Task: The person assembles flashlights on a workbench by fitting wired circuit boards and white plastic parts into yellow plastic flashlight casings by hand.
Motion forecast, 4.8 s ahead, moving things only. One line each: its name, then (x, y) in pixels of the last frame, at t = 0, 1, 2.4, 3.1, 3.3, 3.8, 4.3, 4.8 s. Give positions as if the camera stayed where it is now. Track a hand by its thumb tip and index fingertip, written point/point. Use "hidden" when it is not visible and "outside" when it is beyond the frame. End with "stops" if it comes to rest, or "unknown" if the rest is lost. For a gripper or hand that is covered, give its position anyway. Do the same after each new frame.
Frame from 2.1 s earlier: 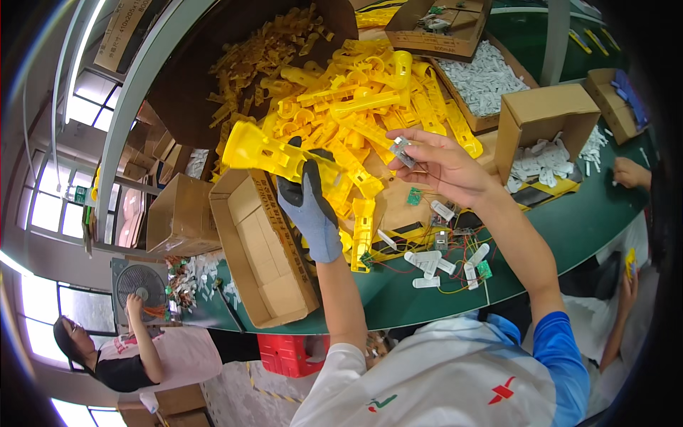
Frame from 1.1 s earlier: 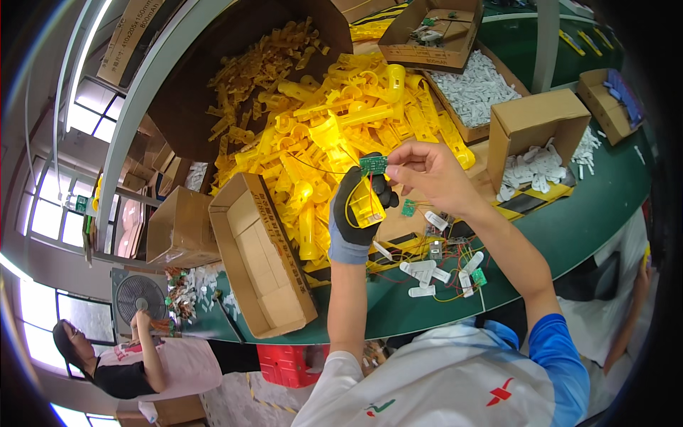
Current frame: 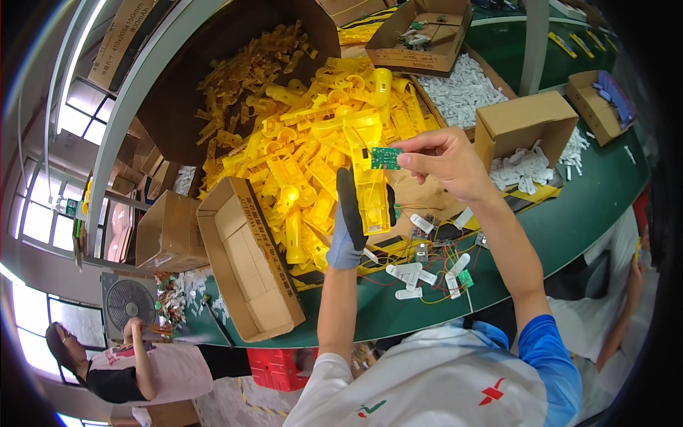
yellow flashlight casing: (369, 176) (367, 189) (339, 224) (414, 290) (411, 291) (409, 293) (416, 285) (421, 281)
green wired circuit board: (385, 159) (367, 167) (345, 190) (408, 281) (404, 282) (402, 281) (413, 280) (421, 276)
small white plastic part: hidden hidden hidden hidden hidden (492, 196) (464, 262) (449, 274)
left hand: (347, 177)/(383, 174) (363, 176)/(383, 167) (385, 162)/(399, 163) (426, 288)/(417, 266) (416, 291)/(403, 271) (422, 274)/(420, 260) (435, 287)/(429, 269) (439, 288)/(433, 270)
right hand: (400, 160)/(392, 148) (396, 160)/(390, 150) (398, 158)/(394, 142) (480, 249)/(476, 239) (491, 218)/(492, 208) (497, 203)/(503, 191) (468, 272)/(471, 264) (452, 287)/(454, 279)

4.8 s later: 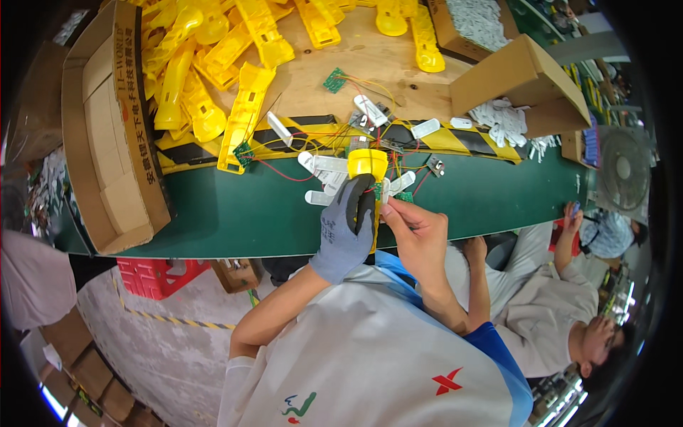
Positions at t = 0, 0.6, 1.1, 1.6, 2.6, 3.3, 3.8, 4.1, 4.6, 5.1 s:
yellow flashlight casing: (370, 195) (365, 185) (369, 189) (390, 198) (544, 186) (587, 247) hidden hidden hidden hidden
green wired circuit board: (377, 190) (373, 182) (376, 187) (394, 202) (547, 185) (596, 237) hidden hidden hidden hidden
yellow flashlight casing: (245, 117) (245, 117) (245, 117) (245, 117) (245, 117) (245, 117) (245, 117) (260, 111) (241, 115) (269, 138)
green wired circuit board: (335, 80) (335, 80) (335, 80) (335, 80) (335, 80) (364, 121) (403, 146) (360, 152) (327, 161) (324, 153)
left hand: (367, 206)/(365, 180) (368, 208)/(366, 181) (364, 207)/(363, 189) (358, 208)/(356, 189) (325, 109)/(317, 67) (380, 199)/(408, 192) (256, 121)/(226, 92) (267, 135)/(232, 94) (253, 114)/(231, 93) (259, 137)/(266, 124)
right hand: (386, 210)/(388, 199) (382, 216)/(380, 181) (378, 211)/(380, 182) (381, 218)/(382, 187) (525, 181)/(539, 180) (436, 113)/(394, 102) (457, 151)/(457, 126) (402, 160)/(402, 151) (361, 178)/(364, 160) (354, 153)/(364, 147)

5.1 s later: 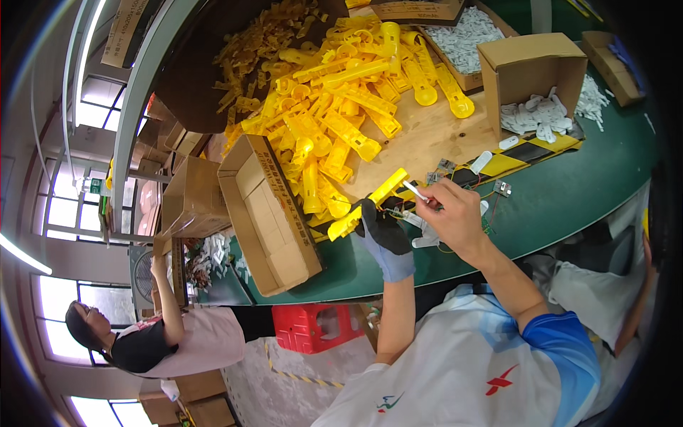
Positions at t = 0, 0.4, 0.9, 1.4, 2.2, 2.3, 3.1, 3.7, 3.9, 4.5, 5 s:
yellow flashlight casing: (368, 204) (376, 209) (399, 201) (340, 122) (337, 120) (343, 124) (397, 85) (411, 71) (391, 73) (388, 77) (392, 83)
green wired circuit board: (419, 208) (405, 193) (385, 172) (362, 150) (442, 99) (439, 104) (398, 108) (420, 100) (421, 94) (421, 96) (427, 98)
left hand: (365, 206)/(369, 198) (378, 210)/(377, 202) (397, 196)/(404, 190) (341, 113)/(329, 110) (330, 108)/(333, 101) (338, 107)/(344, 106) (379, 99)/(381, 89) (438, 122)/(404, 81) (416, 107)/(389, 79) (407, 102)/(398, 79) (385, 95)/(401, 83)
right hand: (423, 200)/(426, 194) (427, 201)/(433, 188) (430, 225)/(421, 192) (461, 179)/(448, 154) (430, 101)/(425, 82) (421, 103)/(418, 94) (412, 91)/(407, 87) (434, 78)/(425, 70) (428, 74)/(419, 64) (423, 80)/(417, 71) (429, 84)/(424, 75)

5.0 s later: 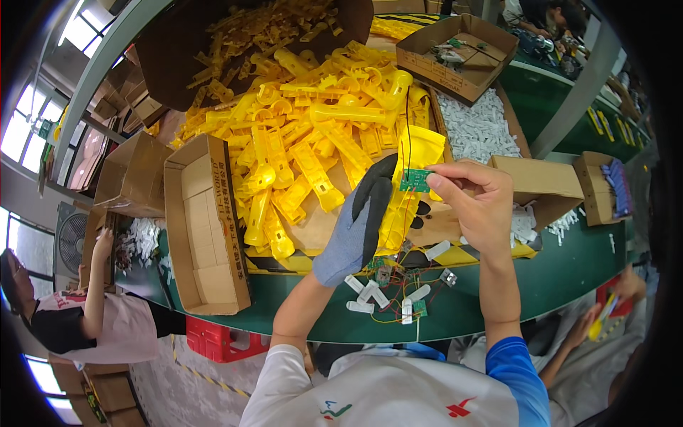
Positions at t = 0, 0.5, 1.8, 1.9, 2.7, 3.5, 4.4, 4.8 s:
yellow flashlight casing: (408, 190) (397, 190) (389, 201) (391, 200) (346, 195) (387, 207) (385, 196) (385, 190)
green wired circuit board: (416, 180) (399, 179) (389, 184) (391, 181) (344, 160) (397, 179) (384, 173) (383, 171)
small white plastic part: hidden hidden hidden hidden (472, 239) (449, 232) (434, 186) (420, 183)
left hand: (385, 180)/(402, 164) (380, 182)/(384, 166) (374, 187)/(385, 178) (375, 187)/(387, 180) (323, 167)/(348, 149) (388, 177)/(406, 166) (392, 174)/(401, 162) (387, 165)/(381, 145)
right hand: (433, 184)/(431, 171) (416, 182)/(419, 174) (410, 186)/(416, 187) (413, 185)/(419, 186) (477, 249)/(483, 239) (463, 230)/(452, 230) (426, 185)/(426, 160) (412, 179)/(414, 161)

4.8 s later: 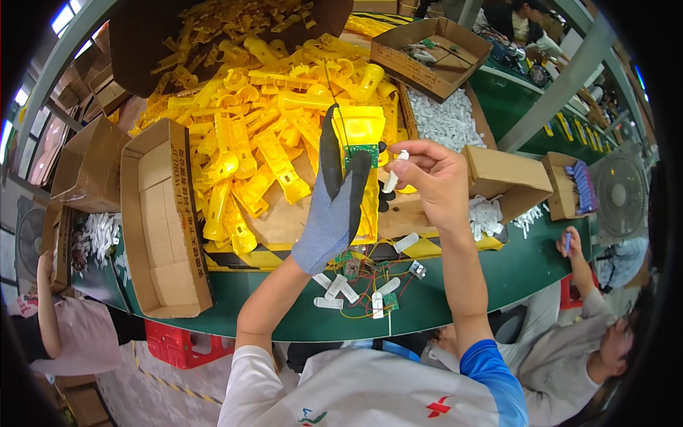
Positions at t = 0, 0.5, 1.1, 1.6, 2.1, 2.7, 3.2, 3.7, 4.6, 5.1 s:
yellow flashlight casing: (363, 176) (368, 177) (363, 173) (352, 162) (374, 186) (517, 265) (519, 276) hidden hidden hidden
green wired circuit board: (362, 157) (367, 161) (372, 164) (362, 151) (361, 171) (519, 263) (522, 268) hidden hidden hidden
small white plastic part: (396, 172) (389, 161) (382, 164) (368, 152) (372, 162) hidden hidden hidden hidden hidden
yellow flashlight casing: (281, 165) (281, 165) (281, 165) (281, 165) (281, 165) (294, 166) (278, 201) (289, 204) (293, 196) (317, 185)
green wired circuit board: hidden hidden hidden hidden hidden hidden (368, 239) (350, 241) (376, 224) hidden
left hand: (365, 152)/(356, 132) (368, 167)/(364, 141) (367, 172)/(365, 152) (356, 161)/(354, 143) (368, 178)/(359, 149) (307, 171)/(288, 143) (278, 227)/(256, 192) (287, 229)/(263, 202) (285, 230)/(260, 200) (286, 228)/(288, 196)
right hand: (389, 167)/(390, 150) (382, 175)/(388, 149) (375, 186)/(379, 149) (369, 172)/(366, 140) (372, 228)/(390, 156) (512, 268)/(528, 259) (389, 244)/(405, 225) (361, 227)/(375, 218) (364, 182)/(360, 169) (399, 171)/(401, 155)

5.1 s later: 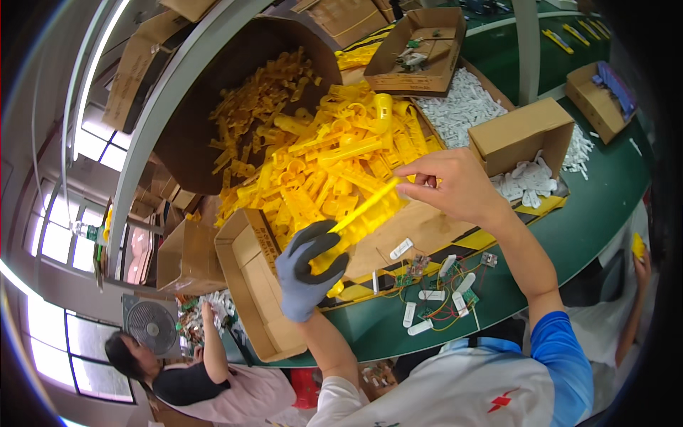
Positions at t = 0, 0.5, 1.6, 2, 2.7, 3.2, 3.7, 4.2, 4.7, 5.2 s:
yellow flashlight casing: (357, 222) (353, 226) (333, 186) (285, 200) (318, 193) (321, 196) (340, 198) (366, 199) (370, 195) (382, 200)
green wired circuit board: hidden hidden (417, 247) (385, 214) (380, 252) (388, 246) (373, 198) (377, 198) stops
left hand: (346, 261)/(336, 238) (348, 251)/(337, 230) (321, 204)/(332, 187) (274, 213)/(281, 194) (296, 200)/(312, 184) (299, 200)/(316, 183) (322, 202)/(344, 183) (378, 205)/(380, 197) (383, 206)/(378, 192) (395, 210)/(388, 195)
right hand: (411, 187)/(409, 173) (395, 199)/(401, 192) (382, 198)/(383, 194) (384, 230)/(372, 205) (391, 251)/(385, 233) (398, 243)/(389, 232) (384, 201)/(384, 208) (388, 199)/(386, 192) (394, 193)/(392, 189) (392, 193)/(392, 188)

